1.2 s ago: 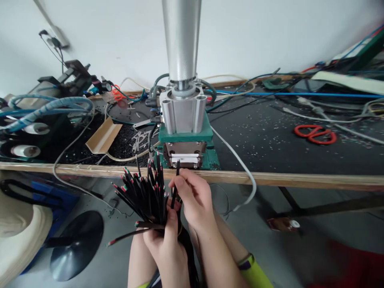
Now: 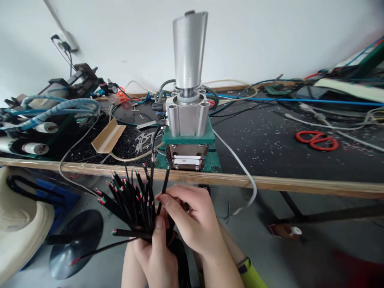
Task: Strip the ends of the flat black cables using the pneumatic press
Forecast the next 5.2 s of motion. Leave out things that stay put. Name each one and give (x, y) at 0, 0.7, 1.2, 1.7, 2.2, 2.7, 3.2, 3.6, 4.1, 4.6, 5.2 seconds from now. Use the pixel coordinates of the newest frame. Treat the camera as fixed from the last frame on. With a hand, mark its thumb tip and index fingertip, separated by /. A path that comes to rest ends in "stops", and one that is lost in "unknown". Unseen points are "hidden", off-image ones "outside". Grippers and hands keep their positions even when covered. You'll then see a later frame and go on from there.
bundle of flat black cables: hidden (154, 198) (154, 195) (155, 198) (143, 207) (138, 211) (143, 205) (154, 209) (149, 212) (154, 208) (123, 234)
right hand: (157, 193)/(159, 213) (178, 169)/(180, 189) (179, 167)/(180, 186) (176, 171)/(173, 189) (167, 181)/(166, 200) (161, 189)/(175, 200) (164, 184)/(165, 205) (175, 169)/(175, 190) (177, 165)/(176, 188) (177, 165)/(175, 187) (153, 190)/(165, 205)

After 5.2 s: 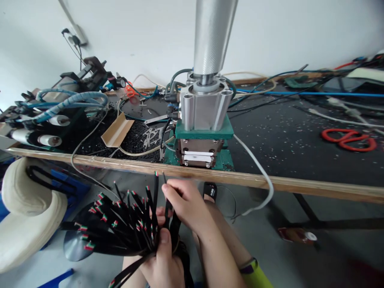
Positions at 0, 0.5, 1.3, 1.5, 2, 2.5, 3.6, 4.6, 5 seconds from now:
bundle of flat black cables: (132, 228) (141, 209) (147, 205) (149, 205) (155, 202) (151, 197) (153, 200) (140, 216) (152, 208)
left hand: (160, 218)/(157, 223) (162, 208)/(158, 213) unknown
right hand: (161, 186)/(173, 201) (159, 192)/(156, 198) (166, 188)/(168, 199) (176, 188)/(178, 195) (187, 173)/(193, 190) (188, 167)/(194, 185) (180, 175)/(180, 194) (175, 184)/(184, 199) (182, 176)/(177, 197)

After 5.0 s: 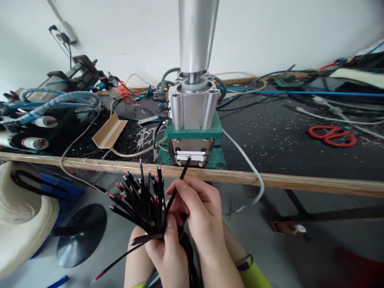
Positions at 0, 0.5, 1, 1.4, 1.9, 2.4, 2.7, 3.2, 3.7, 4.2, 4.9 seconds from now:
bundle of flat black cables: (145, 210) (149, 207) (147, 205) (145, 201) (147, 201) (138, 215) (117, 226) (120, 229) (135, 219) (144, 211) (150, 201)
left hand: (166, 210)/(160, 212) (173, 203)/(172, 206) (174, 197)/(175, 206) (177, 194)/(176, 199) (173, 196)/(174, 201) (161, 209)/(156, 211) (142, 220)/(143, 218) (145, 229)/(158, 235) (160, 220)/(152, 215) (166, 209)/(152, 208) (175, 198)/(170, 202)
right hand: (173, 176)/(169, 198) (178, 165)/(177, 191) (180, 161)/(179, 187) (181, 160)/(180, 185) (179, 159)/(178, 184) (166, 178)/(166, 203) (151, 185)/(165, 209) (170, 202)/(187, 218) (155, 211)/(167, 248) (165, 188)/(169, 206) (175, 169)/(188, 188)

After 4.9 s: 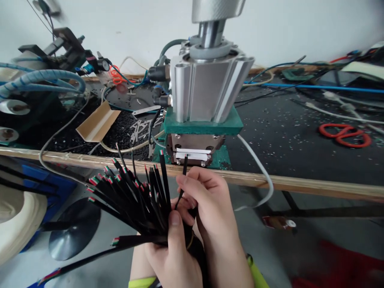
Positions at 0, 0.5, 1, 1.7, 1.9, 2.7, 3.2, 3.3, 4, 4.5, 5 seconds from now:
bundle of flat black cables: (143, 206) (147, 200) (148, 198) (136, 212) (127, 224) (143, 210) (146, 206) (144, 207) (142, 203) (146, 200) (122, 233)
left hand: (171, 203)/(166, 207) (177, 200)/(170, 203) (177, 200)/(168, 201) (160, 213)/(150, 212) (154, 220)/(150, 219) (165, 212)/(157, 210) (170, 206)/(159, 207) (171, 205)/(161, 209) (171, 199)/(161, 203) (168, 203)/(156, 202) (154, 225)/(147, 226)
right hand: (173, 171)/(188, 193) (176, 163)/(189, 186) (176, 163)/(191, 186) (163, 191)/(178, 215) (165, 187)/(182, 206) (164, 195)/(178, 224) (175, 167)/(176, 196) (176, 164)/(178, 194) (175, 161)/(180, 188) (173, 168)/(174, 192) (159, 197)/(179, 214)

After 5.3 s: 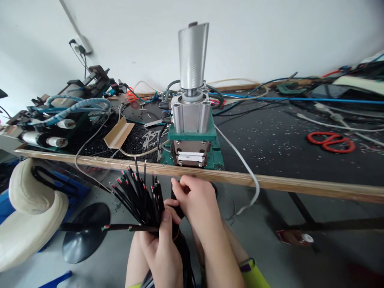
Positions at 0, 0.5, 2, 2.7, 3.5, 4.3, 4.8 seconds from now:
bundle of flat black cables: (144, 206) (146, 201) (161, 186) (150, 190) (157, 180) (153, 192) (152, 205)
left hand: (164, 205)/(170, 221) (166, 200)/(161, 203) (179, 187)/(173, 188) (170, 194)/(164, 198) (180, 178)/(172, 184) (173, 191)/(166, 193) (177, 202)/(173, 202)
right hand: (172, 181)/(185, 198) (170, 185)/(181, 213) (181, 164)/(183, 178) (174, 171)/(176, 189) (184, 159)/(186, 175) (179, 170)/(177, 187) (178, 185)/(193, 196)

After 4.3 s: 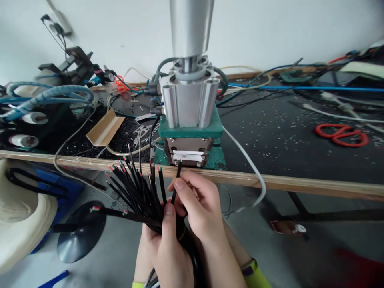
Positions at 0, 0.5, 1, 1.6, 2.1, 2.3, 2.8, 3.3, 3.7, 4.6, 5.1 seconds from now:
bundle of flat black cables: (143, 198) (139, 219) (147, 208) (157, 186) (150, 185) (150, 185) (145, 199) (125, 225) (136, 211) (149, 192) (147, 188)
left hand: (167, 197)/(159, 197) (170, 214)/(166, 212) (168, 212)/(163, 209) (178, 194)/(168, 189) (180, 186)/(171, 189) (179, 187)/(172, 191) (165, 203)/(161, 199) (157, 227)/(165, 225) (165, 215)/(163, 223) (171, 195)/(165, 199) (170, 187)/(166, 196)
right hand: (172, 174)/(171, 193) (173, 189)/(190, 202) (169, 200)/(177, 229) (173, 166)/(185, 186) (176, 161)/(185, 180) (176, 161)/(184, 181) (172, 179)/(180, 202) (170, 195)/(184, 207) (161, 208)/(166, 226) (177, 163)/(183, 185) (177, 159)/(184, 180)

